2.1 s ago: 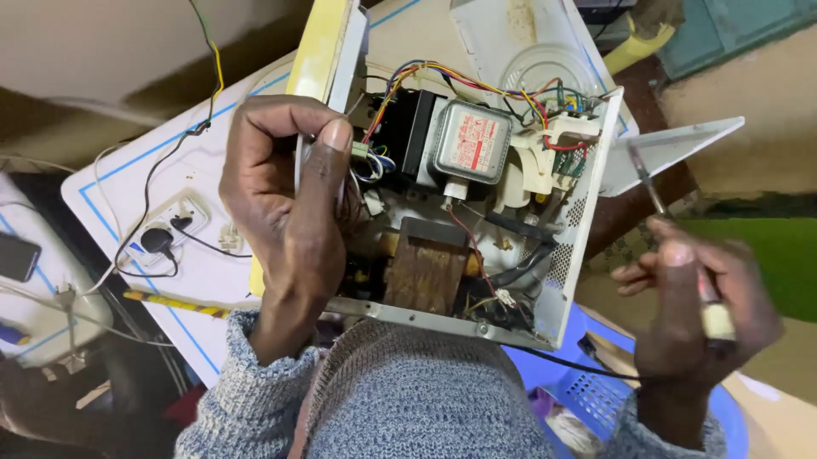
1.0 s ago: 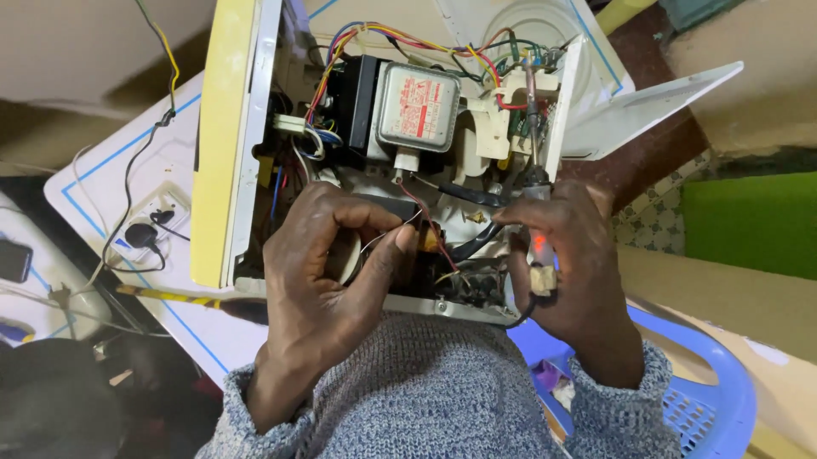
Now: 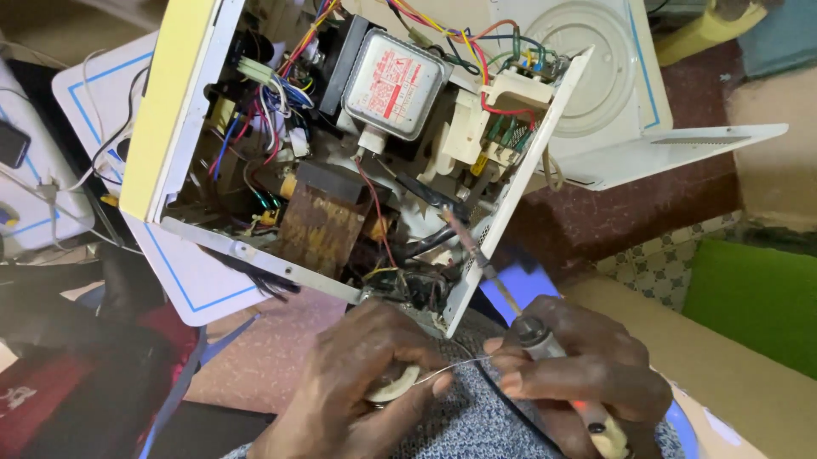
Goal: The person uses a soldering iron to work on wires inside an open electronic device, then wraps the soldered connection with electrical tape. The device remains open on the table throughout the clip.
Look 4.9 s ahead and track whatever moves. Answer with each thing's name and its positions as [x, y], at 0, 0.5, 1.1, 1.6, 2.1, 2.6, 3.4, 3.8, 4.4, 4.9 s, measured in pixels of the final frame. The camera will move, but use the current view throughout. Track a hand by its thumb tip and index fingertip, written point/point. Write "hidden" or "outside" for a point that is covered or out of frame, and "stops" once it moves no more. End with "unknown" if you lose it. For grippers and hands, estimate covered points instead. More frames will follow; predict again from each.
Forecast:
soldering iron with clear handle: [543, 347] [559, 328] [516, 324] [509, 326] [511, 322] [512, 321] [508, 326] [517, 330] [503, 336] [502, 339]
small white spool of solder wire: [393, 382] [288, 340] [312, 325] hidden hidden hidden hidden hidden hidden hidden
left hand: [448, 376]/[443, 366] [354, 318]/[345, 307] [362, 284]/[346, 297] [364, 276]/[352, 288] [359, 267]/[349, 288] [363, 268]/[355, 291] [364, 272]/[351, 297] stops
right hand: [547, 398]/[504, 386] [540, 361]/[584, 308] [536, 328]/[529, 313] [532, 328]/[526, 319] [536, 324]/[529, 315] [535, 323]/[528, 314] [532, 329]/[528, 318] [543, 334]/[539, 332] [527, 338]/[531, 336] [524, 343]/[525, 332]

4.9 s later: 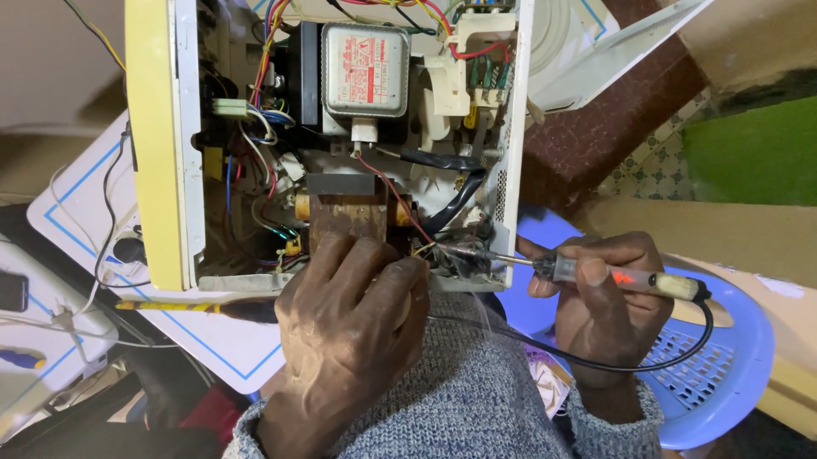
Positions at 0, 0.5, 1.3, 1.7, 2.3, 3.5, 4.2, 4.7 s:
small white spool of solder wire: hidden hidden [328, 284] [321, 286] [335, 284] [343, 286] [379, 288] [385, 279]
left hand: [418, 257]/[415, 277] [422, 254]/[418, 273] [381, 244]/[371, 246] [374, 246]/[365, 248] [383, 246]/[375, 251] [386, 248]/[378, 252] [413, 252]/[409, 262] [420, 249]/[409, 254]

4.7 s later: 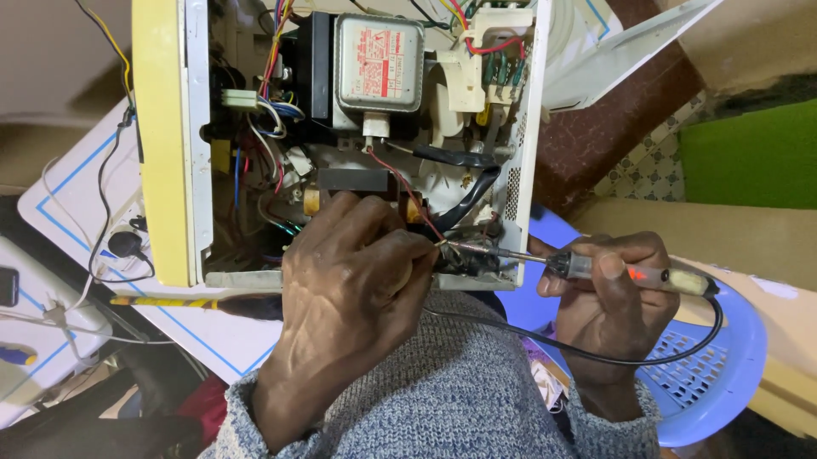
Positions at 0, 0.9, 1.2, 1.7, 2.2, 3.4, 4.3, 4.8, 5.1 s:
soldering iron with clear handle: [580, 266] [568, 295] [564, 297] [565, 295] [569, 293] [571, 294] [572, 236] [574, 254] [575, 255]
small white spool of solder wire: [401, 277] [393, 275] [394, 276] [394, 276] [395, 278] [363, 265] [388, 276] [396, 272] [398, 271]
left hand: [437, 246]/[426, 252] [434, 240]/[428, 252] [433, 242]/[426, 252] [435, 243]/[427, 253] [436, 242]/[425, 254] [397, 247]/[385, 247] [425, 256]/[418, 253] [432, 255]/[429, 251] [428, 250]/[427, 248]
right hand: [604, 257]/[592, 259] [590, 301]/[578, 286] [585, 299]/[561, 291] [586, 298]/[567, 281] [592, 293]/[573, 278] [594, 293]/[582, 280] [591, 217]/[598, 230] [594, 235]/[610, 247] [595, 238]/[605, 251]

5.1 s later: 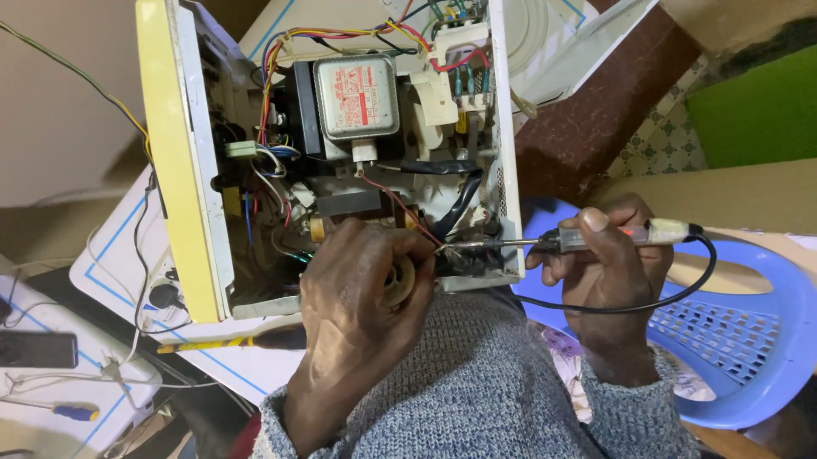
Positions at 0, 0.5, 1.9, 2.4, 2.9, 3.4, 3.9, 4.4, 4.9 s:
soldering iron with clear handle: [571, 240] [573, 241] [568, 249] [574, 250] [574, 248] [600, 230] [571, 271] [596, 255] [573, 261]
small white spool of solder wire: [398, 279] [402, 283] hidden hidden hidden [383, 286] [432, 355] hidden hidden
left hand: [425, 256]/[420, 254] [427, 251]/[425, 259] [428, 249]/[420, 232] [431, 243]/[436, 231] [426, 245]/[437, 229] [427, 258]/[412, 244] [496, 351]/[473, 334] [449, 276]/[420, 281] [437, 254]/[422, 272]
right hand: [586, 220]/[599, 231] [590, 221]/[601, 234] [590, 238]/[589, 232] [594, 240]/[593, 236] [592, 237]/[590, 236] [645, 249]/[612, 222] [528, 317]/[550, 300] [648, 279]/[602, 234] [598, 259]/[573, 245]

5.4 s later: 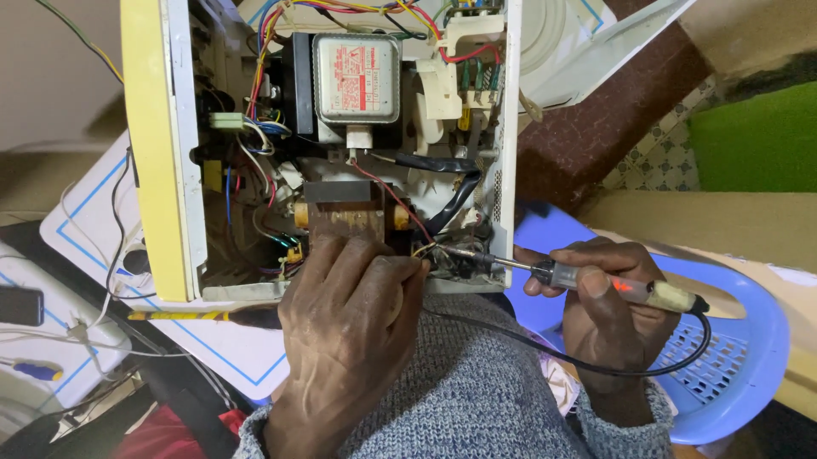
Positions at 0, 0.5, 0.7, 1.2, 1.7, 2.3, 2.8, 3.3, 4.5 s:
small white spool of solder wire: hidden [396, 304] [399, 304] [401, 300] [400, 297] [398, 296] [400, 295] [349, 291] [392, 287]
left hand: [422, 254]/[407, 275] [425, 255]/[412, 272] [424, 253]/[415, 271] [429, 251]/[415, 272] [430, 252]/[414, 270] [428, 250]/[413, 269] [431, 250]/[414, 269] [388, 257]/[377, 261] [427, 251]/[413, 254]

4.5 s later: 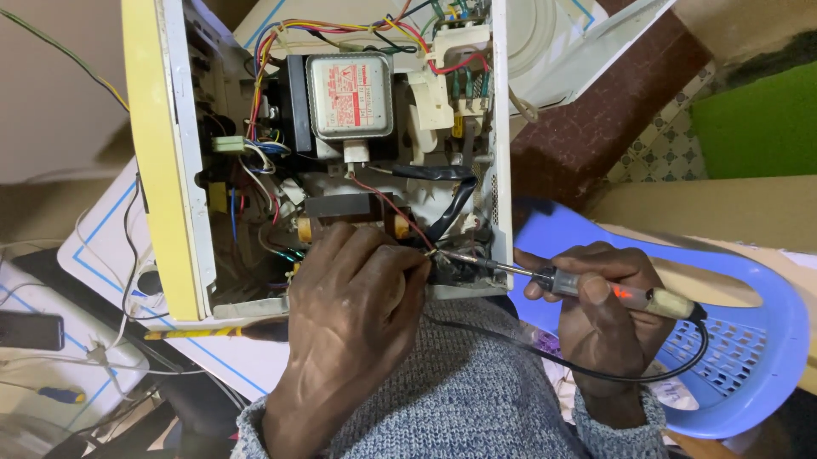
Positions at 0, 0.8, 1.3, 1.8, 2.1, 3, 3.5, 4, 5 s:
soldering iron with clear handle: [566, 283] [562, 283] [562, 281] [562, 281] [565, 280] [562, 281] [564, 283] [566, 286] [638, 226]
small white spool of solder wire: [394, 295] [394, 295] [394, 292] [396, 292] [395, 291] [395, 289] hidden hidden [44, 339]
left hand: [426, 258]/[413, 261] [427, 259]/[413, 262] [429, 258]/[414, 263] [429, 257]/[415, 264] [430, 257]/[414, 267] [430, 260]/[415, 263] [425, 264]/[410, 267] [426, 265]/[406, 273] [70, 329]/[37, 320]
right hand: [593, 283]/[569, 265] [588, 282]/[566, 265] [589, 279]/[567, 265] [587, 279]/[564, 264] [592, 278]/[569, 264] [585, 281]/[563, 263] [590, 285]/[568, 264] [591, 283]/[569, 264] [605, 246]/[604, 205]

